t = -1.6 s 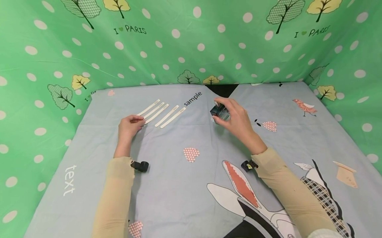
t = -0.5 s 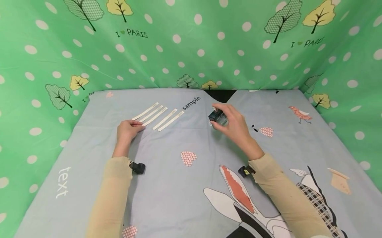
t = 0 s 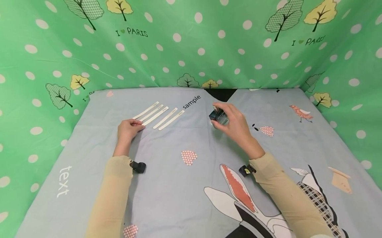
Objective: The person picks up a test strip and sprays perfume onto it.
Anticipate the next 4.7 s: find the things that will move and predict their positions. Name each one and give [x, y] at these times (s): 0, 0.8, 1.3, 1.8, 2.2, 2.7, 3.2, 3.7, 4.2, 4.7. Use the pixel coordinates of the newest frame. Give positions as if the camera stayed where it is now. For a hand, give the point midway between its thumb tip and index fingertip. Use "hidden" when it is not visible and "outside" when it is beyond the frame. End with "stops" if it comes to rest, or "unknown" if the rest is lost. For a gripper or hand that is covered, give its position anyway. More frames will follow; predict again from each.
white paper test strip: [156, 116] [155, 115] [156, 115] [157, 114] [159, 113] [161, 111] [165, 110] [168, 111] [171, 111] [175, 110]
left hand: [139, 126] [138, 124] [139, 124] [140, 122] [142, 121] [144, 120] [147, 120] [150, 119] [153, 119] [156, 118]

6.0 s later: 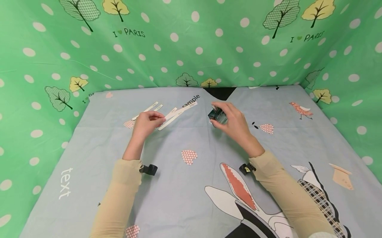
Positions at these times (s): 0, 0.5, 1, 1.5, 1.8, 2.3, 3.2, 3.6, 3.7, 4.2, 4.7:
white paper test strip: [180, 111] [182, 111] [182, 112] [181, 111] [181, 112] [180, 112] [173, 109] [167, 105] [165, 105] [160, 106] [158, 109]
left hand: [161, 119] [162, 119] [163, 119] [163, 119] [163, 119] [161, 120] [155, 117] [148, 115] [147, 114] [142, 115] [139, 118]

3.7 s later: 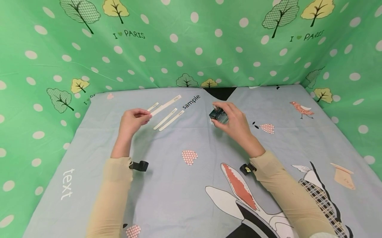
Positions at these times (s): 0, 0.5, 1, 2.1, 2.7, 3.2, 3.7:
white paper test strip: [165, 105] [160, 106] [158, 109] [155, 113] [157, 115] stops
left hand: [147, 115] [142, 116] [140, 118] [139, 122] stops

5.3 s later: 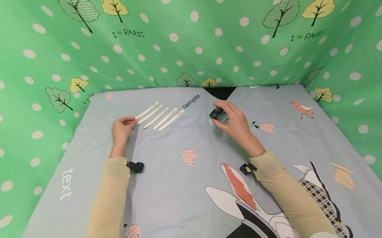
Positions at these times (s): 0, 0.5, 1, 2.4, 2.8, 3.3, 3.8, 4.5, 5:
white paper test strip: [150, 114] [150, 114] [150, 115] [150, 114] [152, 115] [153, 114] [155, 113] [157, 113] [161, 114]
left hand: [132, 120] [133, 122] [134, 123] [135, 125] [134, 124] [136, 123] [137, 123] [140, 122] [144, 123]

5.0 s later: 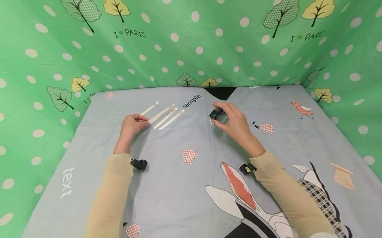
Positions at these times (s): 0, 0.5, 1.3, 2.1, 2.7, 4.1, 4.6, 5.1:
white paper test strip: [161, 114] [165, 114] [170, 114] [174, 113] [177, 111] [185, 112] stops
left hand: [144, 122] [148, 123] [152, 122] [156, 121] [159, 120] [166, 120] stops

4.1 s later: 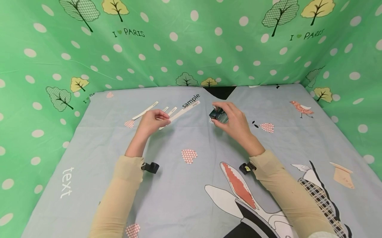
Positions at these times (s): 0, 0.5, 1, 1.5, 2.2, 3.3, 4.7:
white paper test strip: [184, 111] [185, 111] [184, 111] [181, 109] [177, 108] [159, 108] [150, 115]
left hand: [165, 120] [166, 120] [165, 120] [163, 119] [159, 118] [143, 119] [133, 124]

